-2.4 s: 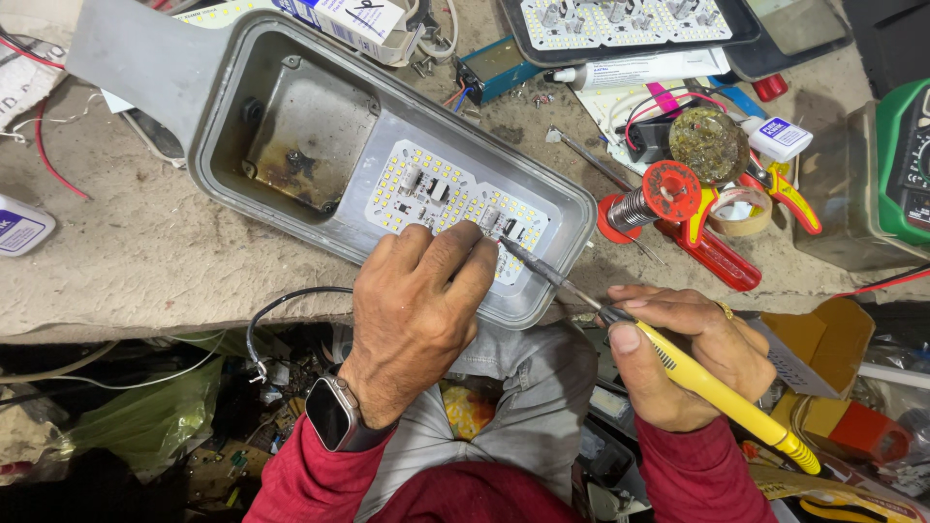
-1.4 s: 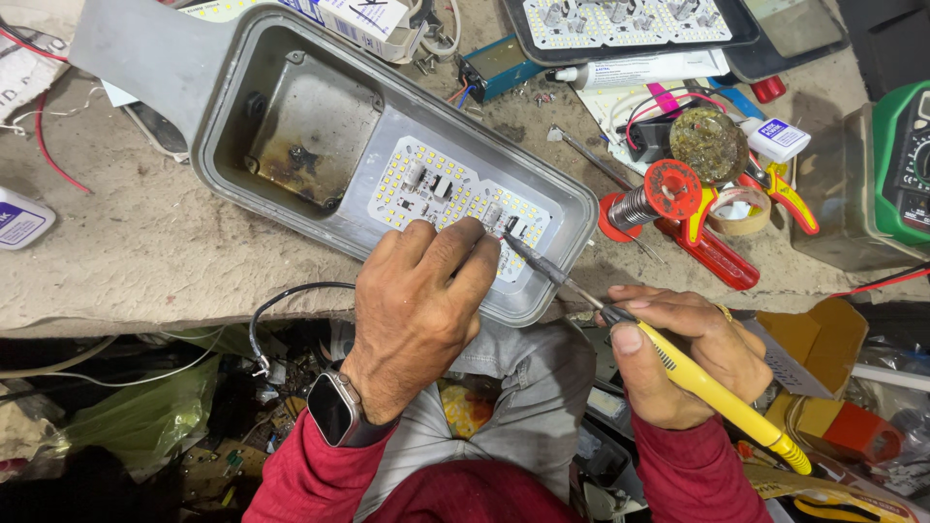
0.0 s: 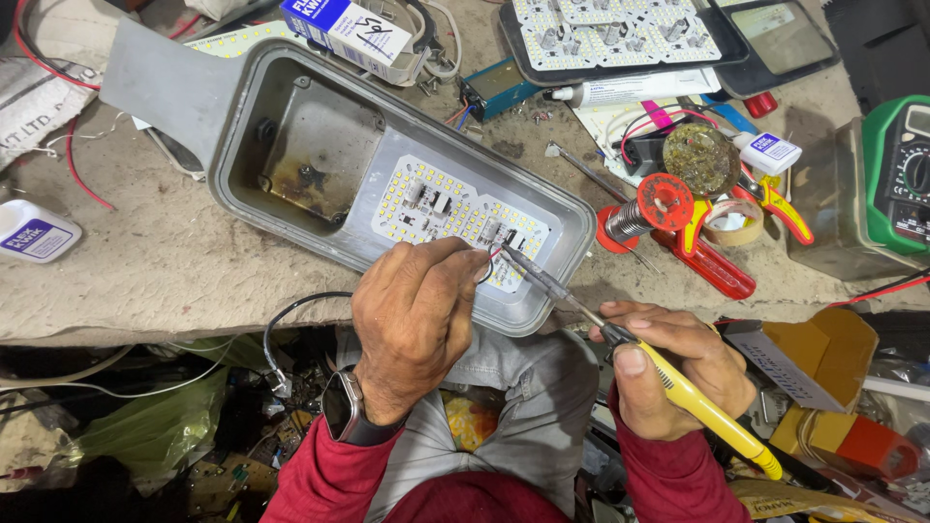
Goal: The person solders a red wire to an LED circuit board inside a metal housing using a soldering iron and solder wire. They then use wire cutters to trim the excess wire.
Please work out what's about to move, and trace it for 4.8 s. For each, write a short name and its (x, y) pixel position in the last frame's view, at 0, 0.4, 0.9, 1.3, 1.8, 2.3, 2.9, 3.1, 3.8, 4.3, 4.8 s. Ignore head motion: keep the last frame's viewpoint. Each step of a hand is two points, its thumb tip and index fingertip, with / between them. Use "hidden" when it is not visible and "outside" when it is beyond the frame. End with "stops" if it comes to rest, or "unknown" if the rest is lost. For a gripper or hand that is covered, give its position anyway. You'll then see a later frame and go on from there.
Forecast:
yellow soldering iron: (657, 366) (655, 366) (653, 366) (663, 371) (657, 369) (857, 311) (817, 134) (763, 126) (616, 297) (575, 307) (605, 303)
round tin of flux: (700, 157) (700, 157) (700, 157) (700, 157) (700, 157) (700, 157) (700, 157) (705, 142) (535, 299) (519, 303) (534, 294)
black cable with red and black wire ends: (490, 261) (489, 262) (488, 262) (489, 263) (488, 260) (480, 261) (478, 247) (481, 253) (471, 283) (477, 270) (475, 280)
left hand: (478, 267)/(475, 250) (479, 266)/(474, 252) (479, 266)/(474, 252) (480, 265)/(475, 252) (478, 261)/(473, 251) (469, 262)/(458, 259) (468, 255)/(453, 249) (470, 260)/(457, 254) (469, 290)/(453, 279) (471, 278)/(467, 267) (469, 287)/(458, 275)
right hand: (631, 348)/(645, 321) (629, 347)/(643, 322) (627, 345)/(641, 321) (642, 351)/(653, 327) (634, 348)/(647, 327) (870, 339)/(879, 279) (699, 187)/(819, 82) (677, 174)/(789, 71) (513, 349)/(602, 243) (506, 350)/(561, 264) (519, 345)/(598, 257)

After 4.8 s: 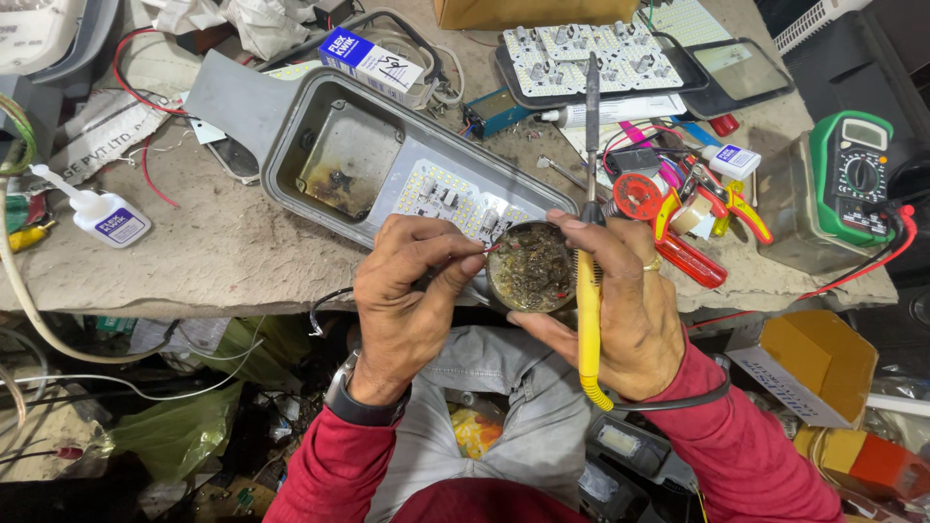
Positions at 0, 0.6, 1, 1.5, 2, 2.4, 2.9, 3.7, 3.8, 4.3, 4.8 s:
yellow soldering iron: (587, 269) (806, 157) (706, 320) (626, 349) (620, 349) (619, 348) (617, 349) (622, 354) (618, 352) (618, 353) (673, 355)
round tin of flux: (532, 267) (713, 159) (697, 170) stops
black cable with red and black wire ends: (485, 253) (480, 245) (462, 246) (467, 247) (466, 247) (467, 247) (467, 246) (468, 247) (470, 247) (471, 248) (489, 252)
left hand: (480, 259)/(473, 247) (466, 248)/(463, 244) (451, 256)/(446, 252) stops
right hand: (521, 316)/(578, 224) (715, 178)/(812, 122) (697, 324)/(726, 283) (612, 355)/(630, 313) (605, 354)/(623, 313) (605, 350)/(627, 311) (603, 352)/(623, 312) (612, 355)/(633, 317) (604, 352)/(626, 318) (605, 351)/(629, 318) (660, 362)/(681, 326)

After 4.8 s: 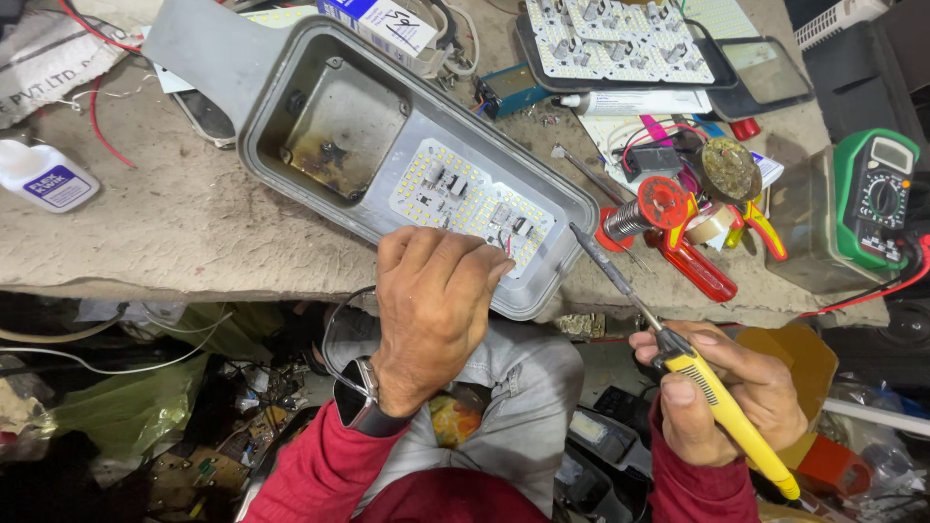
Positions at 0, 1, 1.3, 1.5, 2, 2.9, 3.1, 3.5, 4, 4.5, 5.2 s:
yellow soldering iron: (692, 372) (659, 355) (649, 353) (646, 353) (639, 356) (628, 351) (633, 354) (629, 350) (639, 350) (614, 363) (649, 384)
black cable with red and black wire ends: (506, 250) (524, 239) stops
left hand: (508, 265)/(498, 254) (513, 257)/(514, 243) (515, 251)/(514, 240) stops
right hand: (678, 379)/(703, 341) (648, 359)/(669, 330) (637, 355)/(657, 326) (634, 355)/(653, 326) (627, 352)/(648, 326) (616, 343)/(637, 323) (623, 347)/(643, 327) (617, 343)/(638, 324) (619, 344)/(646, 319) (593, 351)/(621, 333) (625, 373)/(660, 348)

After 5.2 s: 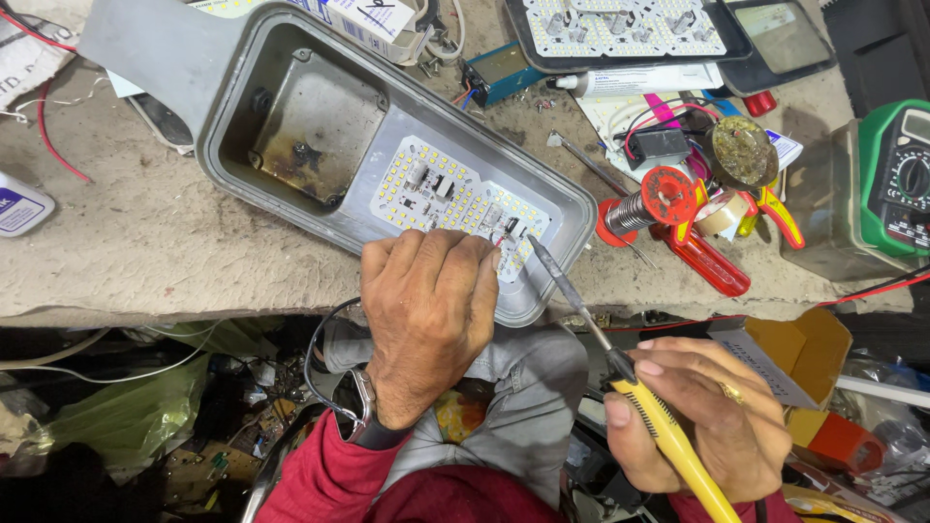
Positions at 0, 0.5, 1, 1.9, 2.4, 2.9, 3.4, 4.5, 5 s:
yellow soldering iron: (642, 402) (616, 378) (611, 373) (609, 375) (629, 383) (614, 373) (613, 373) (611, 373) (627, 377)
right hand: (616, 389)/(654, 362) (596, 368)/(624, 345) (591, 365)/(623, 342) (587, 366)/(619, 344) (608, 377)/(641, 350) (597, 367)/(624, 344) (594, 366)/(626, 343) (591, 364)/(621, 341) (608, 369)/(640, 345)

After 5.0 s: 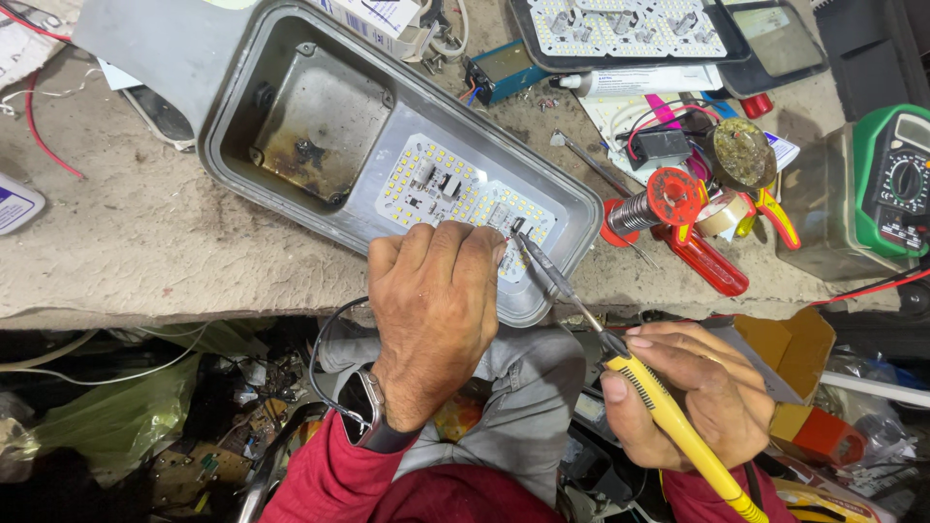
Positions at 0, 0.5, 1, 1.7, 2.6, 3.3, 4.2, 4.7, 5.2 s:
yellow soldering iron: hidden hidden (717, 335) (693, 400) (759, 424) (811, 306) (916, 388) (788, 332) (788, 332)
grey metal lamp housing with LED board: (381, 154) (381, 154) (381, 154) (384, 163) (399, 173) (392, 157) (375, 155) stops
black cable with red and black wire ends: (506, 241) (508, 240) (490, 268) (428, 300) (432, 217) (454, 193) (426, 190) (411, 188) (430, 178)
left hand: (496, 253)/(494, 237) (500, 253)/(495, 234) (497, 291)/(485, 241) (414, 326)/(388, 294) (417, 235)/(404, 208) (439, 190)/(408, 181) unknown
right hand: (618, 370)/(649, 345) (614, 372)/(643, 348) (610, 291)/(663, 257) (552, 275)/(631, 250) (566, 283)/(650, 260) (594, 264)/(666, 241) (849, 392)/(833, 392) (759, 336)/(721, 333) (816, 200)/(833, 192)

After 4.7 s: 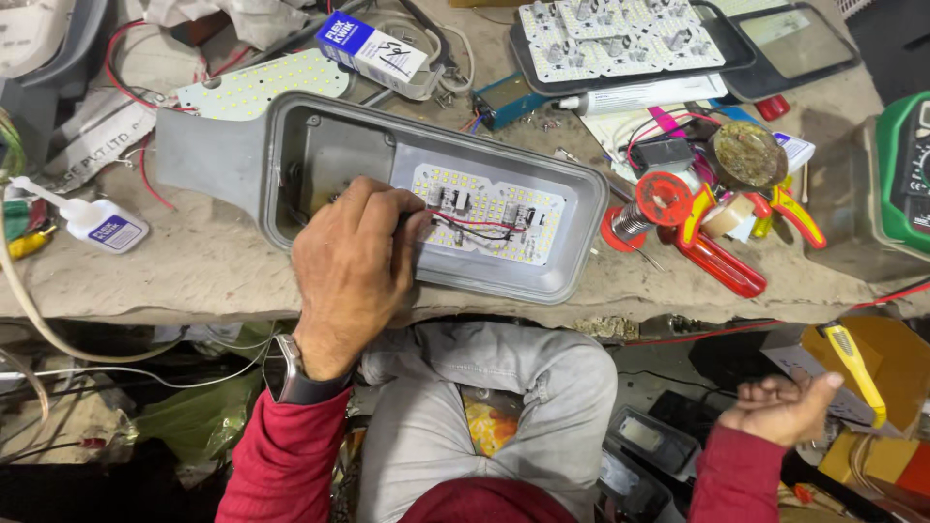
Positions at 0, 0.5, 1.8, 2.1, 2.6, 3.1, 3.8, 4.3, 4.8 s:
grey metal lamp housing with LED board: (407, 195) (407, 195) (407, 195) (407, 195) (407, 195) (423, 203) (418, 179) stops
black cable with red and black wire ends: (443, 219) (464, 210) (436, 212) (424, 216) (443, 225) (430, 240) (431, 235) (441, 239) (450, 238)
red and yellow wire cutters: (750, 200) (750, 200) hidden hidden (503, 392) (459, 318) (453, 304) stops
left hand: (425, 213)/(412, 203) (450, 210)/(429, 204) (422, 215)/(411, 205) (412, 219)/(400, 209) (428, 223)/(420, 212) (412, 248)/(411, 223) (409, 247)/(407, 225) (415, 248)/(412, 231) (421, 249)/(422, 233)
right hand: (840, 374)/(796, 369) (875, 223)/(898, 214) unknown

